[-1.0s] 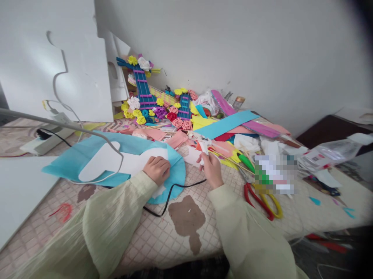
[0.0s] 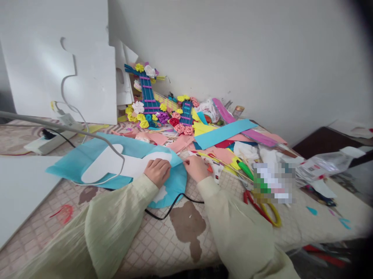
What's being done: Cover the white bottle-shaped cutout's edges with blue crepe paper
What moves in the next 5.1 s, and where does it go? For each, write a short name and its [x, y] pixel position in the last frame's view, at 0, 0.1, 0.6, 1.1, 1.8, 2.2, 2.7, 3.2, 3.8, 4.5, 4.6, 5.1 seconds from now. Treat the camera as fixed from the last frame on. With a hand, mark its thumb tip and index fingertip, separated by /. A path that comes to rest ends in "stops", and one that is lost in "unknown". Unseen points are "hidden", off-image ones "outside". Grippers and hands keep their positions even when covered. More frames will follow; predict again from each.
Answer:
left hand: [169, 168]/[170, 169] [170, 169]/[169, 167] [167, 167]/[169, 165] [167, 171]/[165, 172] [175, 168]/[177, 167] [175, 171]/[178, 173] [174, 174]/[176, 176] [176, 179]/[176, 177] [173, 182]/[175, 178] [170, 185]/[172, 181] [170, 185]/[172, 180] [168, 177]/[170, 175]
right hand: [185, 162]/[184, 165] [185, 163]/[184, 165] [186, 165]/[183, 164] [185, 165]/[182, 166] [185, 167]/[181, 168] [185, 168]/[181, 168] [186, 166]/[183, 162] [186, 167]/[182, 164] [185, 169]/[180, 162] [170, 170]/[171, 160] stops

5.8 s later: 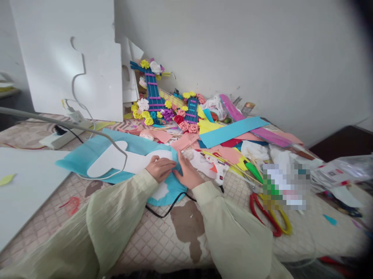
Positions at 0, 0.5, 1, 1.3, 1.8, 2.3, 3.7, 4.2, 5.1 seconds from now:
white hot glue gun: [220, 167] [220, 167] [220, 167] [220, 167] [220, 167] [221, 169] [205, 166] stops
left hand: [170, 169]/[177, 167] [171, 171]/[178, 168] [168, 172]/[179, 170] [171, 177]/[178, 170] [174, 182]/[179, 170] [176, 182]/[178, 170] [172, 171]/[170, 173] stops
right hand: [175, 170]/[178, 151] [177, 175]/[180, 162] [179, 173]/[180, 163] [176, 183]/[176, 175] [202, 178]/[198, 179] [219, 174]/[225, 185] [200, 175]/[201, 183] [197, 176]/[200, 183] [199, 174]/[203, 182]

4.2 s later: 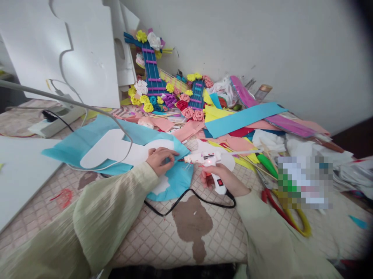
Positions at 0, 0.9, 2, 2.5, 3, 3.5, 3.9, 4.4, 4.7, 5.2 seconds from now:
white hot glue gun: [210, 160] [212, 159] [216, 157] [217, 156] [223, 153] [227, 154] [235, 157] [228, 152] [221, 151] [224, 154]
left hand: [173, 163]/[172, 165] [174, 163]/[172, 166] [174, 163]/[172, 166] [173, 163]/[172, 165] [173, 164]/[172, 166] [176, 163]/[178, 165] [178, 168]/[178, 163] stops
right hand: [202, 169]/[205, 178] [205, 167]/[209, 176] [208, 163]/[212, 172] [209, 162]/[212, 172] [215, 159]/[217, 169] [218, 158]/[218, 167] [227, 156]/[222, 159] [220, 150]/[217, 155] [226, 150]/[228, 161] [191, 163]/[186, 154]

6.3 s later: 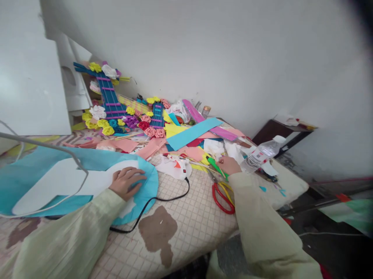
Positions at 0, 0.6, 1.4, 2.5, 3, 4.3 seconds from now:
thin wooden stick: hidden [192, 171] [166, 181] [162, 189] stops
right hand: [218, 163]/[219, 166] [198, 179]/[195, 179] [179, 192]/[179, 194] [178, 198]/[179, 200] stops

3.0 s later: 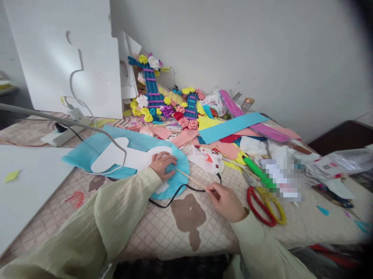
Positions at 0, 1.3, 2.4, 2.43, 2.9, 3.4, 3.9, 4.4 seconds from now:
thin wooden stick: [192, 179] [192, 177] [197, 174] [198, 174] [198, 172] [197, 173] [197, 174] [196, 172]
right hand: [208, 191]/[208, 194] [207, 189]/[208, 193] [206, 182]/[206, 186] [206, 182]/[206, 186] [205, 181]/[205, 185] [204, 183]/[204, 185] [204, 185]/[203, 188] [203, 183]/[199, 180]

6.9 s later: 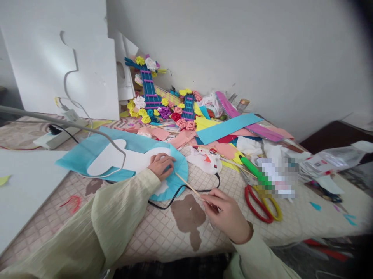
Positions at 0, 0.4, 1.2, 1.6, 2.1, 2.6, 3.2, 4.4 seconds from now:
thin wooden stick: [191, 188] [195, 180] [190, 187] [191, 187] [191, 187] [251, 179] [246, 174] hidden
right hand: [207, 203]/[199, 199] [207, 194]/[201, 191] [205, 202]/[196, 199] [205, 203]/[197, 199] [204, 202]/[196, 198] [258, 185]/[253, 180] [243, 182]/[239, 180] [248, 163]/[252, 162]

